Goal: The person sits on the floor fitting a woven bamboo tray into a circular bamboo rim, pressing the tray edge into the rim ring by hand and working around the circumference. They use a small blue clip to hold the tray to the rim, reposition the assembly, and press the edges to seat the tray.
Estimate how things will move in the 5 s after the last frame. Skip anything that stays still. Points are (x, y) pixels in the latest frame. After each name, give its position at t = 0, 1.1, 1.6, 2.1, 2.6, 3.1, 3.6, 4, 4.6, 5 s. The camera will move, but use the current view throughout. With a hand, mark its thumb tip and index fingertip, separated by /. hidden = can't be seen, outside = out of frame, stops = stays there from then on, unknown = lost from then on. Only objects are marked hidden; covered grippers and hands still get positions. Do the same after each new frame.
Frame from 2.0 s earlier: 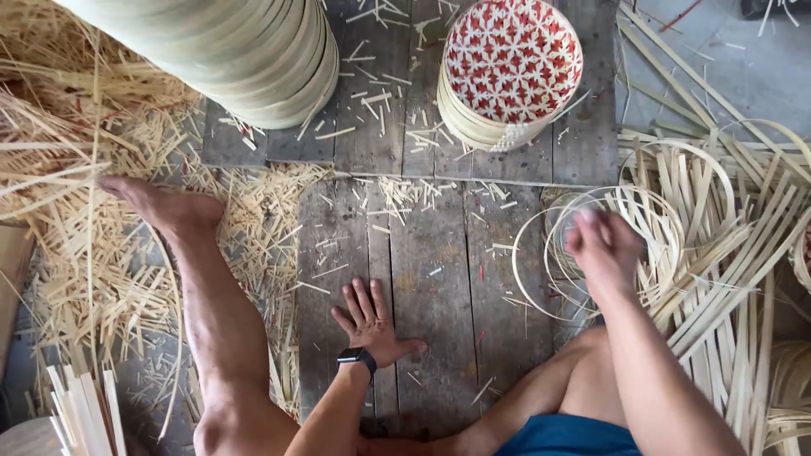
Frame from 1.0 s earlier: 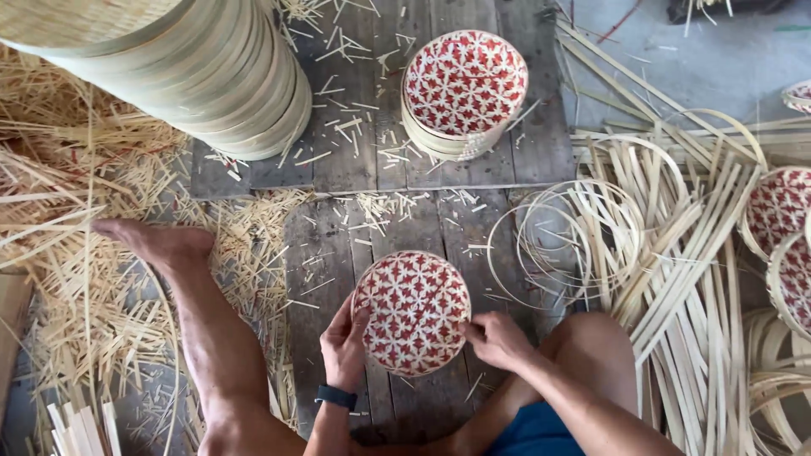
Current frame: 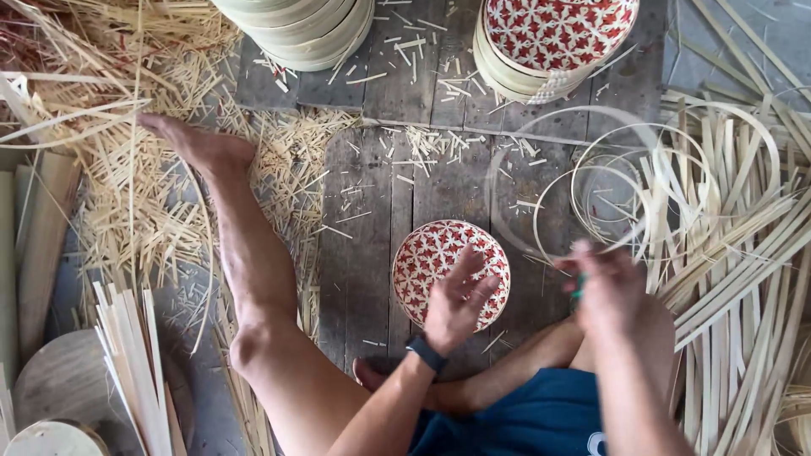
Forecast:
red and white woven bamboo tray: (450, 275) (450, 275) (454, 261) (456, 265) (458, 268) (459, 266) (454, 253) (456, 253) (458, 267) (464, 263)
circular bamboo rim ring: (577, 185) (466, 273) (455, 261) (455, 267) (457, 269) (456, 267) (452, 253) (454, 251) (456, 265) (463, 262)
small blue clip: (578, 288) hidden hidden hidden (500, 227) (490, 224) (440, 148) (416, 149) (439, 187) (439, 187)
left hand: (485, 277)/(466, 244) (408, 231)/(396, 219) (423, 222)/(424, 209) (424, 220)/(422, 210) (423, 224)/(424, 221) (422, 239)/(417, 231) (426, 204)/(427, 197) (428, 202)/(429, 198) (435, 332)/(430, 306) (438, 328)/(434, 310)
right hand: (585, 245)/(593, 252) (506, 233)/(505, 227) (507, 237)/(504, 226) (510, 250)/(506, 231) (510, 249)/(511, 235) (512, 252)/(517, 244) (473, 207)/(470, 195) (454, 195)/(450, 183) (480, 329)/(482, 315) (477, 322)/(485, 310)

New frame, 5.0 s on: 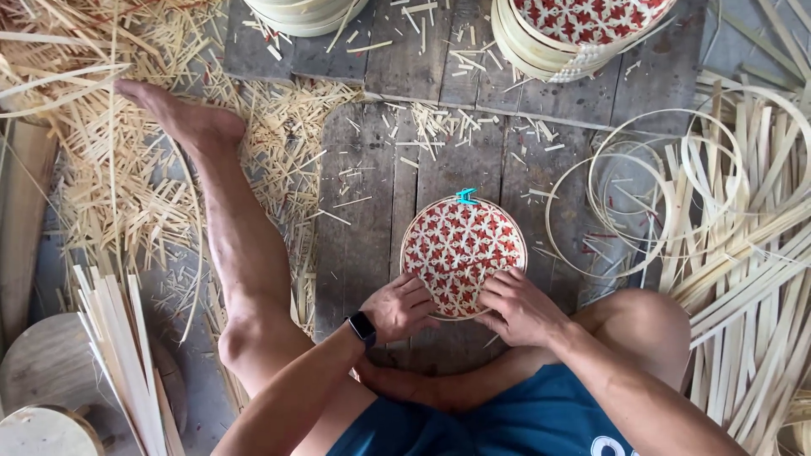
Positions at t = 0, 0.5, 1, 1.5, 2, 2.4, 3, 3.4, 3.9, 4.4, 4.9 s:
red and white woven bamboo tray: (464, 257) (464, 252) (464, 247) (466, 239) (460, 234) (466, 241) (467, 238) (468, 241) (467, 252) (467, 229) (471, 226)
circular bamboo rim ring: (464, 258) (464, 253) (463, 248) (465, 238) (460, 235) (465, 241) (465, 234) (465, 238) (466, 251) (466, 228) (470, 227)
left hand: (436, 327)/(432, 308) (440, 307)/(436, 298) (438, 310)/(431, 296) (441, 295)/(438, 284) (439, 296)/(433, 287) (437, 303)/(437, 280) (445, 296)/(433, 280) (446, 299)/(435, 281) (445, 308)/(434, 290) (451, 293)/(446, 270) (438, 284)/(433, 272)
right hand: (478, 322)/(486, 310) (487, 309)/(484, 307) (482, 311)/(473, 304) (496, 296)/(492, 294) (479, 295)/(481, 281) (500, 290)/(497, 288) (450, 179)/(460, 177) (488, 184)/(495, 185) (515, 219)/(528, 226) (482, 292)/(474, 286) (488, 289)/(472, 285)

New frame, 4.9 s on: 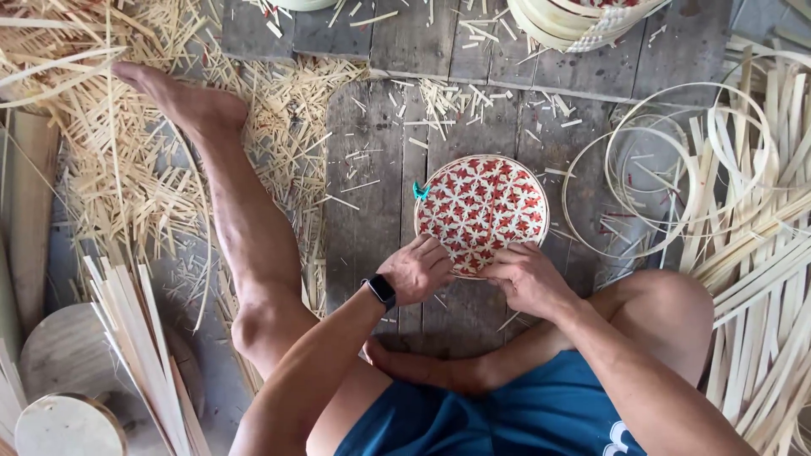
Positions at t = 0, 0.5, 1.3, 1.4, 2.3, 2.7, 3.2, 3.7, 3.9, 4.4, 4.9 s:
red and white woven bamboo tray: (482, 215) (477, 213) (462, 241) (462, 245) (470, 256) stops
circular bamboo rim ring: (482, 217) (477, 214) (455, 242) (453, 248) (488, 400) (530, 427) (526, 416) (517, 389) (510, 364) (513, 348) (485, 268)
small blue clip: (421, 193) (421, 193) (449, 189) (455, 201) (488, 266) stops
left hand: (449, 277)/(444, 265) (451, 282)/(447, 269) (408, 206)/(407, 196) (410, 207)/(411, 198) (466, 424)/(473, 420) outside outside (447, 332)/(464, 346) (426, 311)/(445, 333) (428, 308)/(426, 337) (390, 234)/(407, 255)
right hand: (501, 281)/(485, 278) (475, 286)/(472, 271) (457, 184)/(451, 182) (469, 190)/(463, 188) (488, 430)/(496, 408) outside/(533, 442) (528, 451)/(534, 443) (551, 339)/(540, 319) (553, 300)/(542, 286) (570, 280)/(559, 270) (548, 230)/(552, 216)

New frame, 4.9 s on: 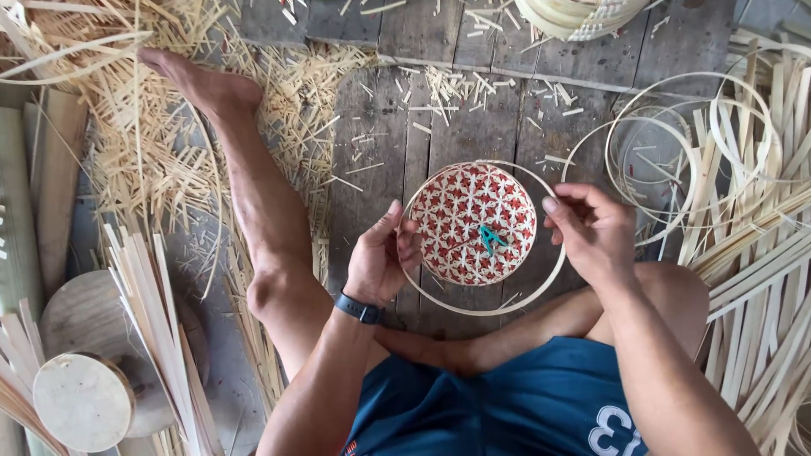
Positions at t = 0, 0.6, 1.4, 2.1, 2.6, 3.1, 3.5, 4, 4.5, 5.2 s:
red and white woven bamboo tray: (473, 224) (468, 231) (467, 234) (459, 235) (465, 232) (468, 233) (469, 227) (463, 220) (468, 216) (472, 211)
circular bamboo rim ring: (482, 238) (465, 229) (463, 231) (452, 230) (461, 230) (463, 232) (464, 226) (458, 219) (464, 214) (466, 206)
small blue clip: (490, 239) (490, 239) (477, 244) (449, 161) (400, 161) stops
left hand: (391, 204)/(407, 224) (432, 188)/(428, 166) (432, 178)/(427, 175) (433, 177)/(429, 174) (428, 294)/(423, 277) (437, 285)/(426, 279) (435, 288)/(428, 272) (439, 279)/(430, 271) (447, 272)/(439, 264) (450, 271)/(442, 254)
right hand: (545, 201)/(550, 188) (494, 175)/(492, 171) (478, 257)/(495, 236) (475, 203)/(473, 174) (480, 295)/(489, 286) (492, 287)/(485, 285) (485, 286)/(485, 274) (502, 275)/(497, 274) (493, 266)/(489, 265) (463, 182)/(470, 164)

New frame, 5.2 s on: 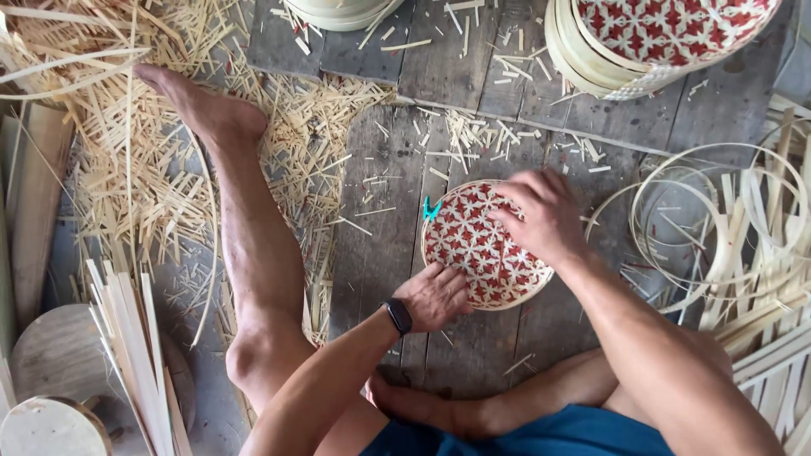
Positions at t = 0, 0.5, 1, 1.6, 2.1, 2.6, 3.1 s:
left hand: (466, 309)/(459, 290) (476, 306)/(468, 290) (477, 305)/(465, 293) (479, 298)/(470, 289) (478, 296)/(472, 288) (459, 296)/(461, 287) (470, 302)/(470, 289)
right hand: (489, 220)/(498, 203) (470, 191)/(481, 191) (508, 189)/(518, 189) (523, 264)/(529, 246) (516, 291)/(512, 288) (529, 292)/(523, 302) (524, 295)/(519, 298)

